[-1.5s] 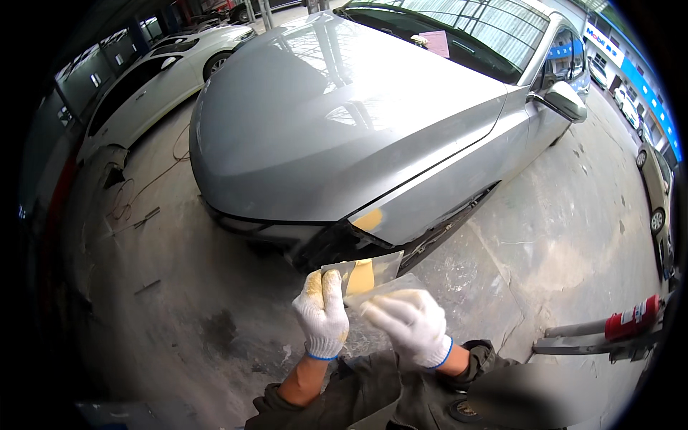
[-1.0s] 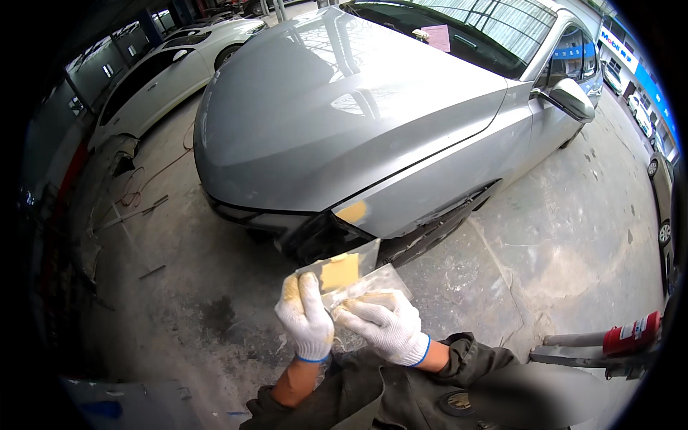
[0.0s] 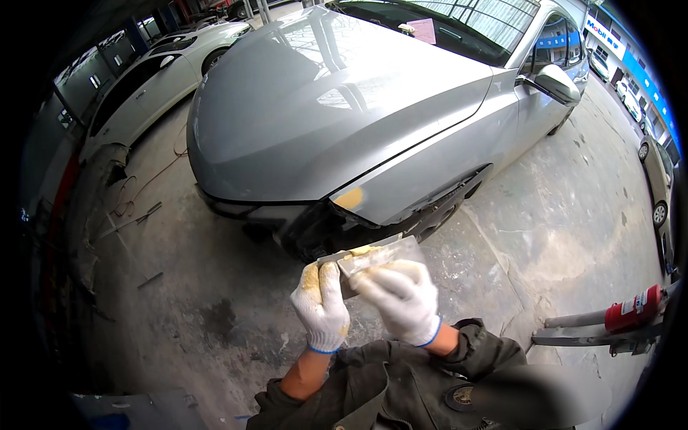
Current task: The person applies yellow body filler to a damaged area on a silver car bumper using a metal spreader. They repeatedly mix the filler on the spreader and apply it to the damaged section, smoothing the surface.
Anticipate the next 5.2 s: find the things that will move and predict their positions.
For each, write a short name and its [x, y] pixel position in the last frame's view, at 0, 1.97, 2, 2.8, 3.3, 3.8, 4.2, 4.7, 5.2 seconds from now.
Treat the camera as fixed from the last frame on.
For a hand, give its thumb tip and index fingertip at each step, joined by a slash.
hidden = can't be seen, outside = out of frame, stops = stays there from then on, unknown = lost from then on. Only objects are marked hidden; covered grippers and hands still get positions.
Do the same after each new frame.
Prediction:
metal spreader with a blob of yellow filler: [346, 263] [378, 274] [376, 276] [332, 270] [334, 252] [313, 300] stops
flat metal spreader blade: [382, 262] [409, 250] [406, 252] [414, 262] [365, 248] [368, 210] [362, 205] [361, 204] [366, 210]
left hand: [327, 264]/[335, 261] [353, 262]/[355, 267] [351, 259]/[353, 265] [296, 266]/[302, 260] [321, 250]/[330, 252] [297, 303]/[285, 293] stops
right hand: [376, 300]/[360, 285] [421, 257]/[407, 240] [417, 262]/[402, 245] [421, 261]/[419, 254] [360, 275]/[349, 259] [360, 236]/[354, 222] [351, 226]/[346, 214] [350, 227]/[344, 215] [354, 232]/[348, 221]

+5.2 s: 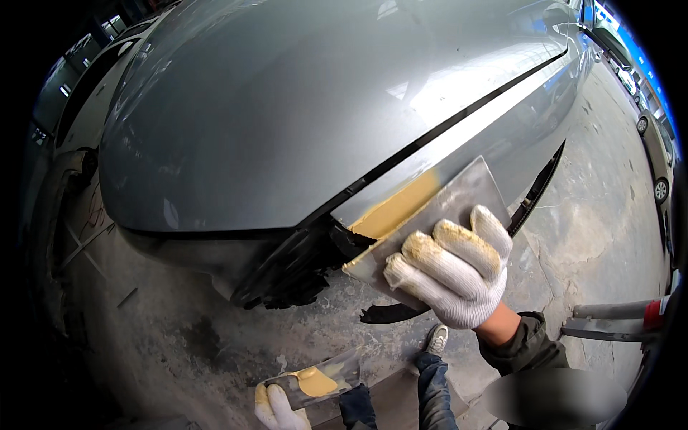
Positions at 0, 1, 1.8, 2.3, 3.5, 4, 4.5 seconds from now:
metal spreader with a blob of yellow filler: [312, 382] [311, 376] [311, 373] [376, 373] [289, 356] stops
flat metal spreader blade: [428, 230] [432, 209] [447, 238] [441, 367] [418, 212] [417, 212] [417, 219]
left hand: [296, 389]/[273, 377] [297, 385]/[272, 371] [295, 383]/[271, 371] [346, 366]/[345, 351] [233, 366]/[233, 348] [237, 367]/[230, 350] [232, 358]/[231, 343]
right hand: [398, 285]/[388, 269] [404, 260]/[392, 248] [421, 272]/[410, 264] [473, 365]/[442, 367] [405, 268]/[372, 263] stops

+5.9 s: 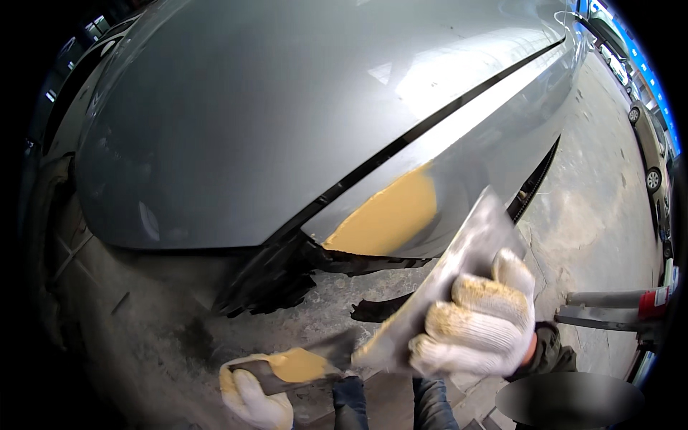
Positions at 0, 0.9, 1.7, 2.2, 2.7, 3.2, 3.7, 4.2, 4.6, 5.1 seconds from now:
metal spreader with a blob of yellow filler: [295, 367] [290, 390] [300, 400] [315, 400] [309, 385] [309, 387] [318, 387] [315, 386] [328, 396] [403, 386]
flat metal spreader blade: [446, 288] [496, 237] [363, 414] [380, 407] [474, 333] [422, 305] [417, 294] [425, 288] [380, 401] [504, 354]
left hand: [256, 370]/[233, 357] [219, 381]/[238, 370] [243, 390]/[257, 378] [264, 388]/[279, 375] [271, 372]/[244, 364] [274, 376]/[261, 368] [293, 372]/[264, 368] [290, 370]/[262, 367] [281, 385]/[289, 367] [362, 394]/[360, 381]
right hand: [420, 358]/[406, 340] [511, 209]/[497, 211] [395, 427]/[359, 405] [418, 416]/[372, 404] [499, 357]/[489, 343] [449, 336]/[431, 316] [443, 321]/[428, 303] [448, 321]/[440, 304] [407, 413]/[387, 398] [507, 357]/[508, 344]

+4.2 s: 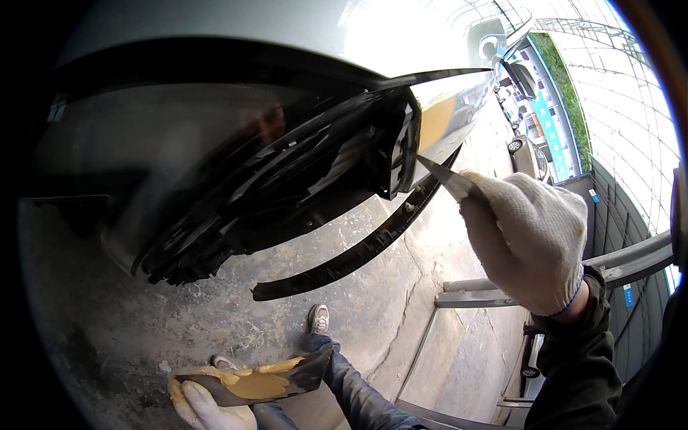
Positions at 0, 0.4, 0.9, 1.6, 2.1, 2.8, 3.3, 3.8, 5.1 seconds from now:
metal spreader with a blob of yellow filler: [254, 383] [301, 379] [389, 332] [348, 399] [166, 383] hidden hidden hidden hidden
flat metal spreader blade: [451, 181] [406, 334] [458, 285] [357, 389] [192, 393] hidden hidden hidden hidden
left hand: [215, 370]/[183, 372] [241, 382]/[235, 356] [365, 347]/[338, 343] [335, 426]/[328, 389] [154, 407]/[169, 371] unknown
right hand: [473, 205]/[471, 187] [435, 337]/[418, 321] [461, 287]/[459, 276] [367, 382]/[361, 374] [205, 391]/[202, 382] unknown

